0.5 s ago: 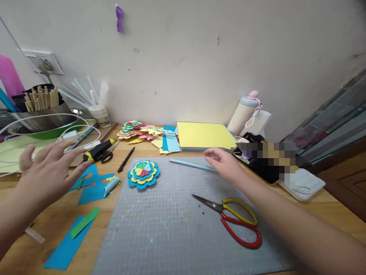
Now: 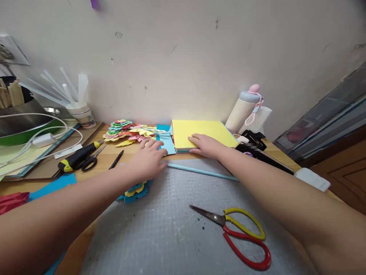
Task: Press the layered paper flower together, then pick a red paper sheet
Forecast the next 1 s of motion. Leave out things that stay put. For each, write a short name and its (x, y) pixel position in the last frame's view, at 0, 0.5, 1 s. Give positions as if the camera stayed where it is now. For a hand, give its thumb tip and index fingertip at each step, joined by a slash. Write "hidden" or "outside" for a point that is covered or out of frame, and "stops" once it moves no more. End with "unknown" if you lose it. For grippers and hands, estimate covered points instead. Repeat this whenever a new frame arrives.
left hand: (168, 163)/(167, 156) (180, 154)/(178, 147) (184, 151)/(184, 144)
right hand: (190, 150)/(188, 142) (193, 138)/(193, 132) (194, 143)/(185, 142)

